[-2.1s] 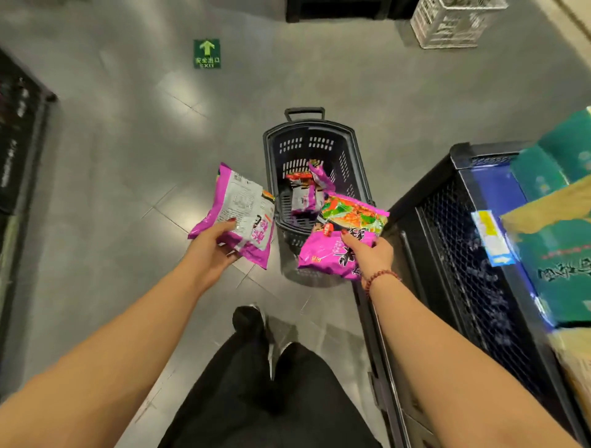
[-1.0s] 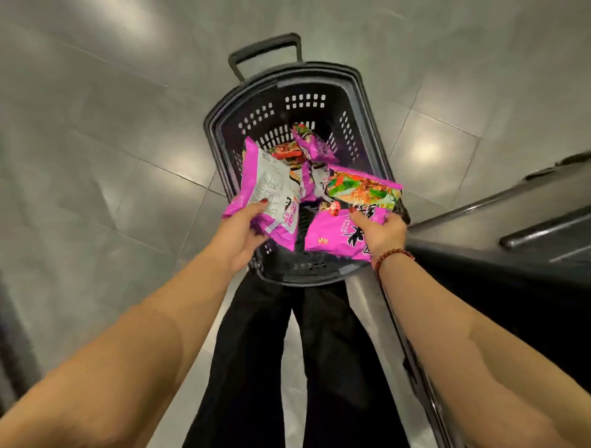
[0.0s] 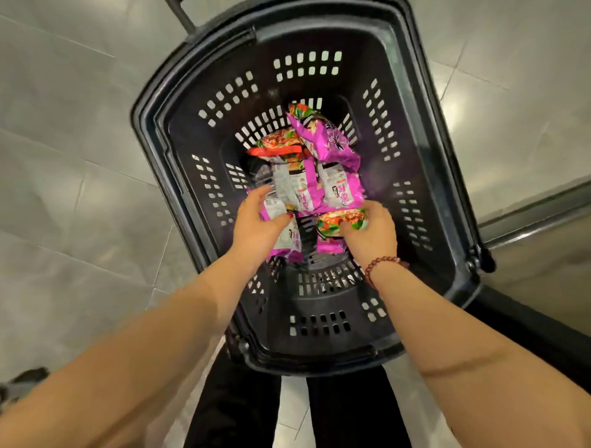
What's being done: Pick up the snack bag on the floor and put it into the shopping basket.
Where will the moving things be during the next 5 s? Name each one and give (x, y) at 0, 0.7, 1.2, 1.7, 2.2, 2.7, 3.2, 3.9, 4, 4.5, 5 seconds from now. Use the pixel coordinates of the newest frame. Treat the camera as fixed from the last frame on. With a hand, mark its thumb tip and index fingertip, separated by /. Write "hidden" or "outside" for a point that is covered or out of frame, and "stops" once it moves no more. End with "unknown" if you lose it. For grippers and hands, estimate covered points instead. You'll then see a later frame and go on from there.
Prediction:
left hand: (289, 215)/(272, 188) (246, 355)/(283, 272) unknown
right hand: (343, 222)/(356, 207) (406, 366)/(445, 310) outside outside outside outside outside outside outside outside outside

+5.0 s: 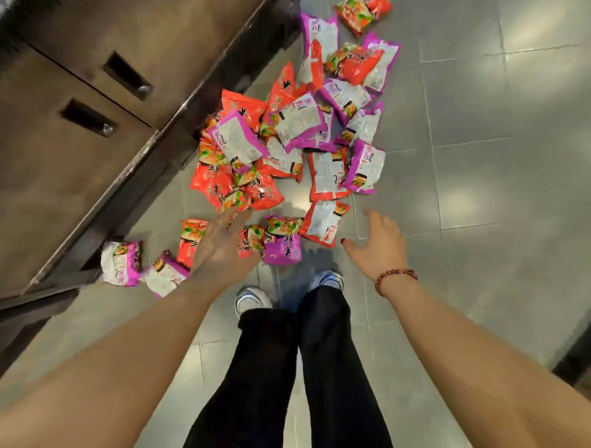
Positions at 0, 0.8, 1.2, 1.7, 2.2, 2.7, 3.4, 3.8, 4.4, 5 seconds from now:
pink snack bag: (283, 240) (285, 235) (282, 229) (219, 233) (88, 367) outside outside outside outside outside
red snack bag: (323, 222) (324, 218) (320, 216) (291, 214) (186, 290) outside outside outside outside outside
left hand: (258, 250)/(248, 207) (284, 251)/(286, 220) (279, 244)/(281, 221) (224, 255)/(211, 217) (119, 424)/(28, 386) outside outside outside outside outside
right hand: (346, 237)/(364, 207) (310, 227)/(330, 205) (316, 228)/(322, 202) (289, 237)/(289, 193) (211, 333)/(148, 262) outside outside outside outside outside

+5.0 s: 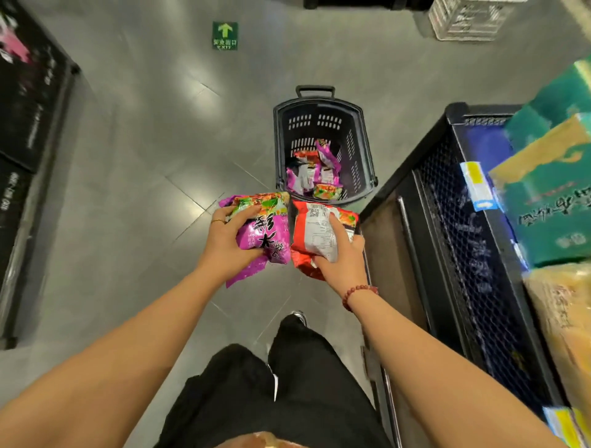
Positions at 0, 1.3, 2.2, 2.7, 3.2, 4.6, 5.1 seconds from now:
pink snack bag: (259, 231) (289, 150) (301, 176) (301, 176) hidden hidden hidden
red snack bag: (321, 236) (341, 170) (323, 186) (323, 186) hidden hidden hidden
left hand: (267, 250)/(257, 207) (298, 131)/(297, 110) (307, 147)/(314, 144) (310, 132)/(324, 128) (328, 156)/(350, 161) outside outside
right hand: (316, 254)/(332, 214) (337, 151)/(353, 141) (330, 169)/(340, 165) (335, 151)/(354, 151) (337, 193)/(364, 204) outside outside

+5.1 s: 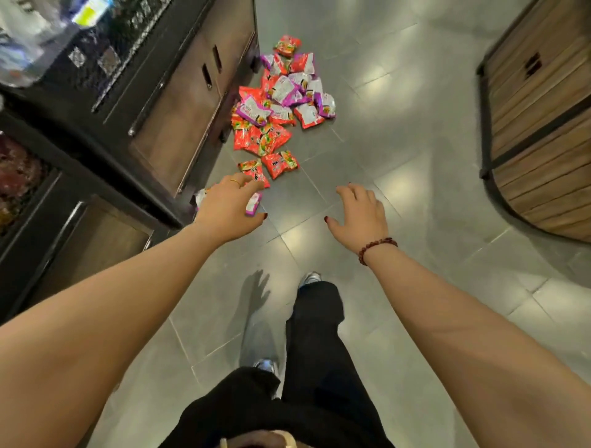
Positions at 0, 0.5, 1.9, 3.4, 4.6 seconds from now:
pink snack bag: (284, 91) (284, 91) (284, 91) (284, 91) (289, 78)
pink snack bag: (314, 90) (314, 90) (314, 90) (314, 90) (305, 62)
left hand: (265, 214)/(261, 184) (306, 107)/(301, 82) outside (298, 82)/(283, 77) (297, 80)/(280, 81)
right hand: (328, 215)/(339, 189) (365, 107)/(373, 87) outside (311, 69)/(307, 64) (306, 69)/(299, 62)

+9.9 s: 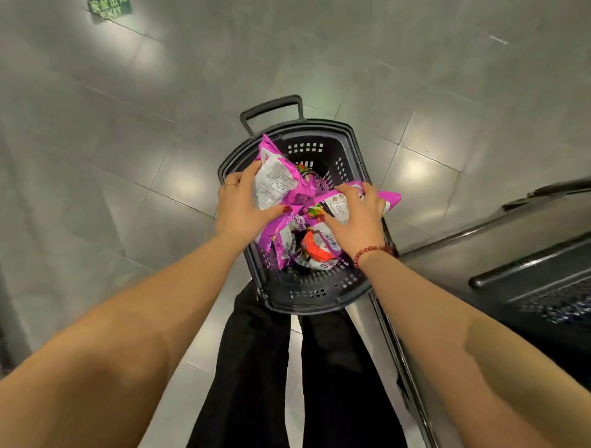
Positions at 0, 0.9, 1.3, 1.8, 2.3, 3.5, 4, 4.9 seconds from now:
pink snack bag: (277, 185) (275, 258) hidden hidden hidden hidden hidden hidden
pink snack bag: (346, 205) (311, 230) hidden hidden hidden hidden hidden hidden
left hand: (286, 205)/(260, 160) (299, 226)/(321, 199) (342, 353)/(371, 326) outside outside outside outside outside
right hand: (327, 212)/(339, 187) (346, 259)/(365, 235) (382, 406)/(419, 393) outside outside outside outside outside

